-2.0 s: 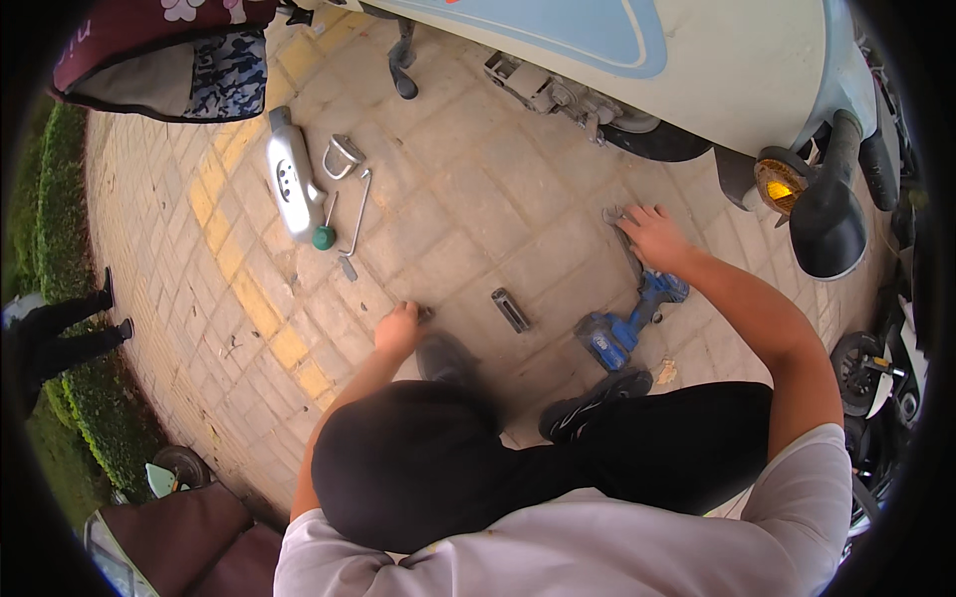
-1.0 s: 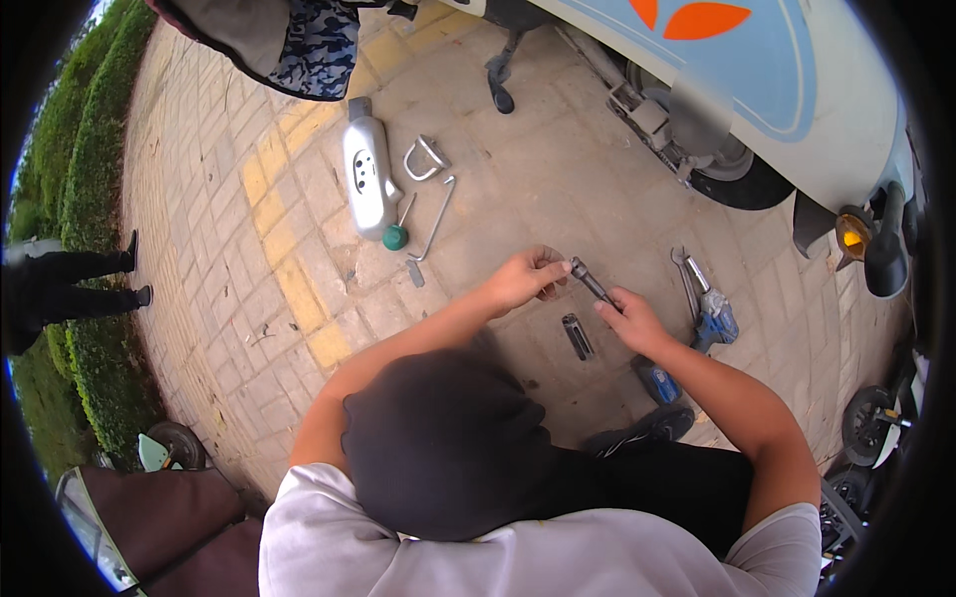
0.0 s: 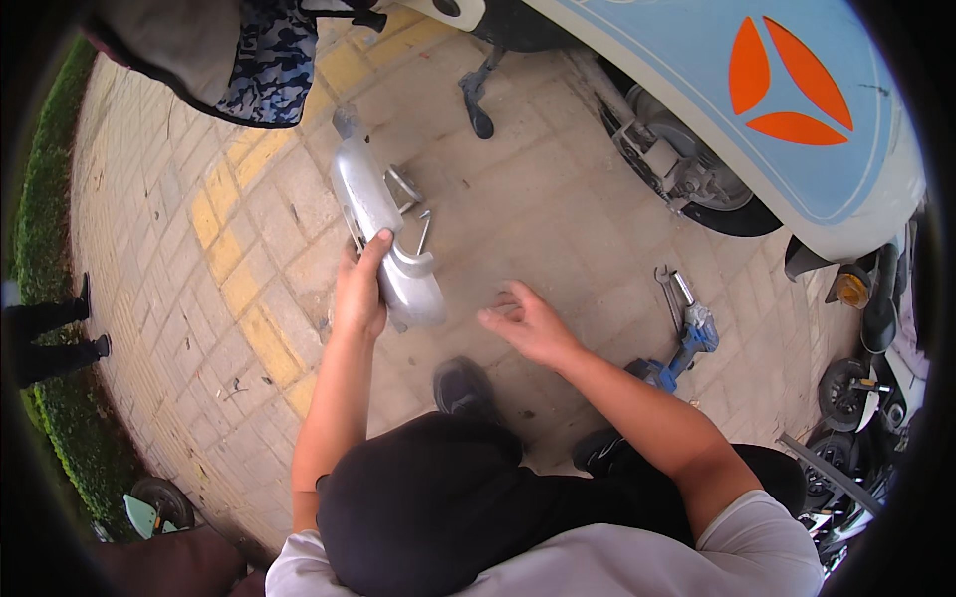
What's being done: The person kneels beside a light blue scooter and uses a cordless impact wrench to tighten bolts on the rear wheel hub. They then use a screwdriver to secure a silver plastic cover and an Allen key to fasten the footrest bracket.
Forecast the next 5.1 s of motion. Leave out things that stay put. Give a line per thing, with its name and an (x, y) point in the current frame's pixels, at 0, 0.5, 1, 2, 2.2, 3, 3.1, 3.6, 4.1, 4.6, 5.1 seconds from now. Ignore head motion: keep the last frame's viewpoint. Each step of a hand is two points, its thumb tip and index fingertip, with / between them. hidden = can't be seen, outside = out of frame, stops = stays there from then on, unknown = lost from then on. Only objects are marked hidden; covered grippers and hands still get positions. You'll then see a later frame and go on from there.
silver plastic cover: (381, 227) (579, 222) (621, 176) (606, 173) (608, 175) (621, 166) (620, 166) (619, 168) (618, 165) (628, 181) (655, 197)
green-handled screwdriver: (386, 280) (386, 280) (386, 280) (386, 280) (396, 277) (557, 243) (557, 239) (562, 238) (569, 230) (550, 210) (554, 203)
left hand: (384, 234)/(376, 230) (596, 237)/(568, 213) (593, 118)/(578, 123) (466, 191)/(447, 186) (396, 282)/(364, 266) (540, 266)/(529, 215) (539, 261)/(529, 211) (543, 260)/(535, 208) (545, 253)/(532, 201) (515, 228)/(515, 194) (514, 222)/(513, 184)
right hand: (485, 312)/(494, 299) (636, 300)/(622, 267) (676, 220)/(649, 211) (676, 240)/(655, 220) (680, 239)/(659, 221) (700, 224)/(670, 208) (699, 225)/(670, 208) (696, 227)/(668, 209) (694, 225)/(667, 207) (651, 231)/(660, 208) (653, 228)/(668, 201)

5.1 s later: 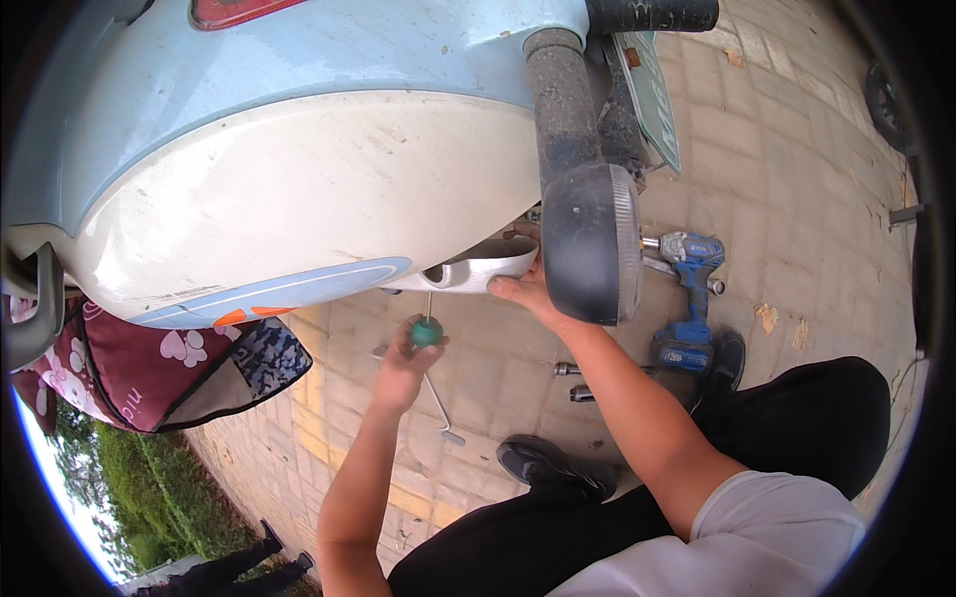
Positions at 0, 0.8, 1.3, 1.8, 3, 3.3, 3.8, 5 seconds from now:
silver plastic cover: (456, 273) (442, 236) (452, 208) (465, 207) (450, 213) (455, 213) (482, 180) (488, 182)
green-handled screwdriver: (427, 327) (424, 337) (404, 358) (439, 365) (428, 320) (418, 321) (454, 343) (448, 353)
left hand: (434, 348)/(423, 318) (443, 347)/(428, 321) (436, 341)/(440, 325) (453, 307)/(464, 314) (428, 253)/(434, 254) (426, 247)/(442, 255) (462, 264)/(434, 252) (458, 269)/(459, 262)
right hand: (490, 282)/(511, 225) (508, 225)/(514, 208) (504, 213)/(517, 191) (510, 213)/(521, 187) (521, 209)/(530, 189) (519, 210)/(526, 190) (510, 205)/(521, 179) (511, 206)/(522, 178)

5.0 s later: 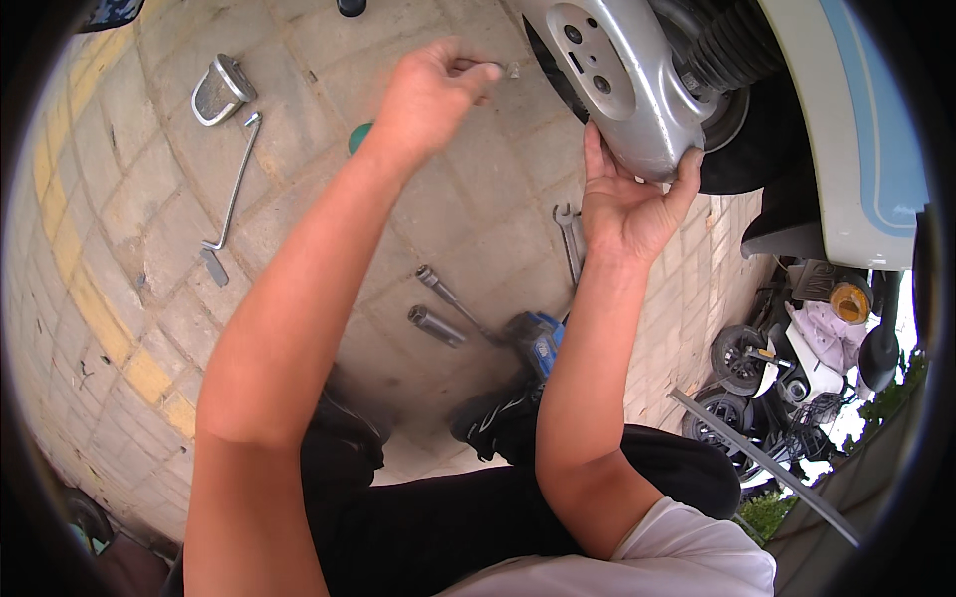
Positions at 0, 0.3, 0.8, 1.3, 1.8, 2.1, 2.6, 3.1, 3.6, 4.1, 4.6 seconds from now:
silver plastic cover: (617, 75) (618, 70) (612, 67) (602, 65) (577, 52) (575, 48) (572, 48) (567, 46) (606, 53) stops
green-handled screwdriver: (360, 140) (360, 140) (360, 140) (360, 140) (360, 140) (360, 140) (369, 134) (378, 128) (450, 186) (475, 132) (475, 128)
small dark screw: hidden (588, 61) (587, 60) (582, 59) (573, 58) (571, 62) (564, 57) (564, 57) (564, 57) hidden hidden
left hand: (489, 78)/(486, 71) (584, 69)/(577, 59) (587, 66)/(580, 55) (582, 62)/(575, 63) (581, 68)/(566, 58) (579, 75)/(571, 53) (431, 102)/(421, 64) (400, 127)/(367, 115) (445, 119)/(432, 198) (466, 101)/(473, 158) (487, 113)/(472, 140)
right hand: (701, 152)/(664, 123) (700, 149)/(661, 121) (699, 148)/(652, 121) (694, 148)/(649, 120) (687, 149)/(645, 123) (682, 148)/(641, 123) (677, 147)/(638, 125) (679, 154)/(634, 125) (527, 106)/(491, 108) (534, 69)/(517, 82) (543, 66)/(523, 73)

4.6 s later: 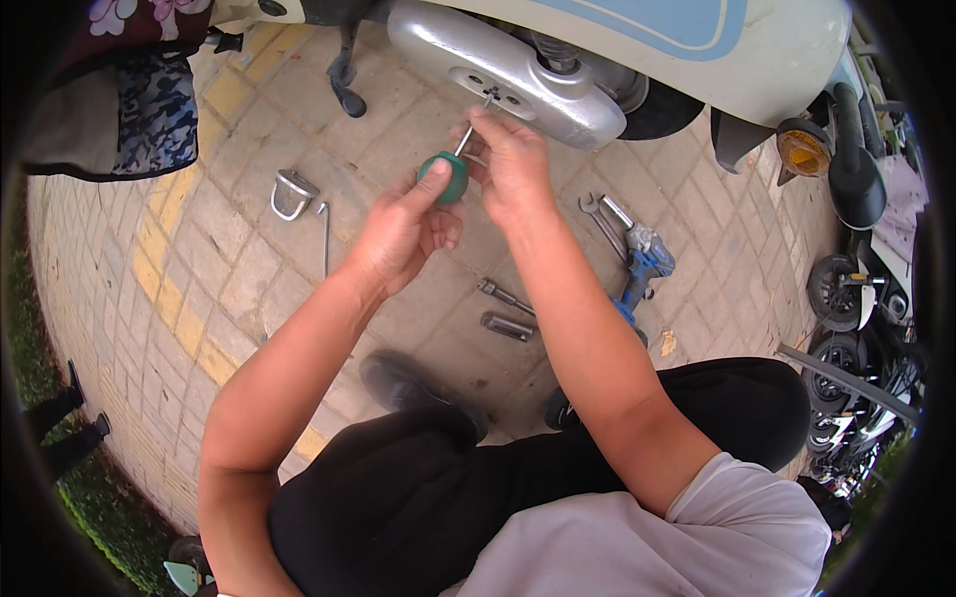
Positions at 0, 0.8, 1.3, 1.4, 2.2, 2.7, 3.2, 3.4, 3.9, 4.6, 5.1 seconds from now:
left hand: (441, 160)/(453, 177) (427, 168)/(446, 177) (440, 176)/(434, 173) (455, 179)/(421, 154) (436, 169)/(438, 165) (439, 164)/(432, 154) (458, 180)/(422, 154) (457, 178)/(424, 155) (441, 161)/(433, 145) (454, 158)/(458, 162) (467, 155)/(468, 173)

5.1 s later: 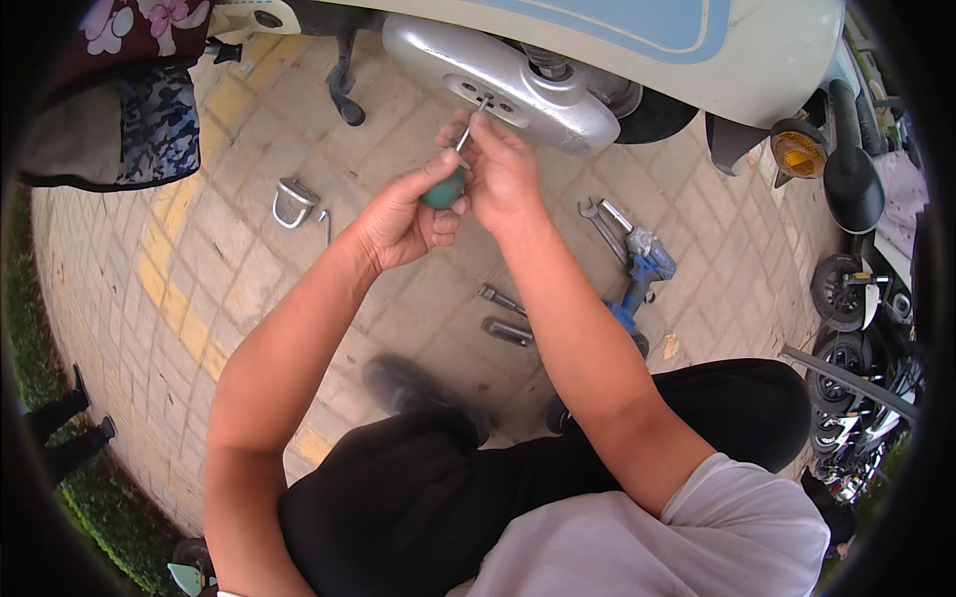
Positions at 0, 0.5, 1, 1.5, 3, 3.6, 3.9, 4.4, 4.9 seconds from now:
green-handled screwdriver: (447, 179) (447, 207) (447, 381) stops
silver footrest bracket: (294, 201) (294, 201) (298, 198) (382, 237) (495, 183) (450, 226) (426, 221) (469, 166) (456, 155)
long Allen key: (327, 231) (327, 231) (327, 231) (327, 231) (428, 210) (399, 302) (388, 289) (408, 237) (386, 234)
left hand: (461, 164)/(463, 181) (401, 206)/(397, 215) (317, 217)/(276, 178) (386, 264)/(348, 217) (441, 236)/(432, 231) (408, 257)/(425, 289) (381, 233)/(394, 269) (378, 277)/(396, 271) (360, 270)/(387, 286)
right hand: (478, 114)/(458, 116) (454, 159)/(443, 173) (406, 297)/(418, 286) (397, 230)/(390, 234) (524, 197)/(487, 204) (481, 244)/(448, 207) (449, 242)/(418, 204) (475, 178)/(448, 147) (457, 157)/(438, 137)

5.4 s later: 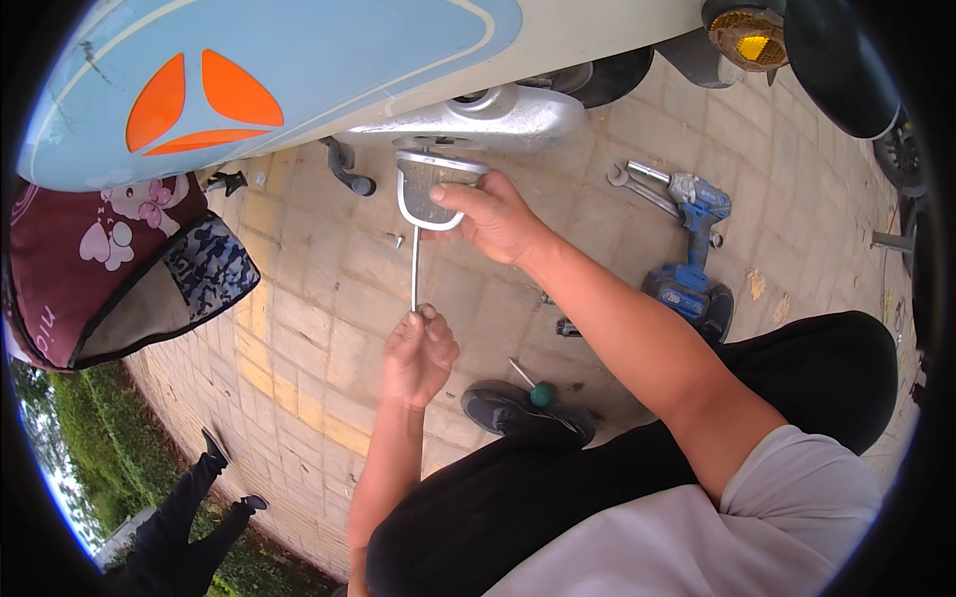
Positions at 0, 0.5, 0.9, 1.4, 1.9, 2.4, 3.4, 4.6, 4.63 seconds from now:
left hand: (409, 314)/(428, 316) (409, 317)/(431, 315) (445, 309)/(450, 313) (413, 305)/(396, 286) (404, 294)/(424, 282) (426, 306)/(440, 291) (420, 309)/(432, 291) (395, 296)/(404, 270) (399, 301)/(416, 277)
right hand: (435, 191)/(417, 177) (432, 169)/(412, 165) (432, 159)/(416, 159) (414, 229)/(403, 237) (412, 226)/(407, 238) (414, 221)/(401, 231) (404, 218)/(389, 223) stops

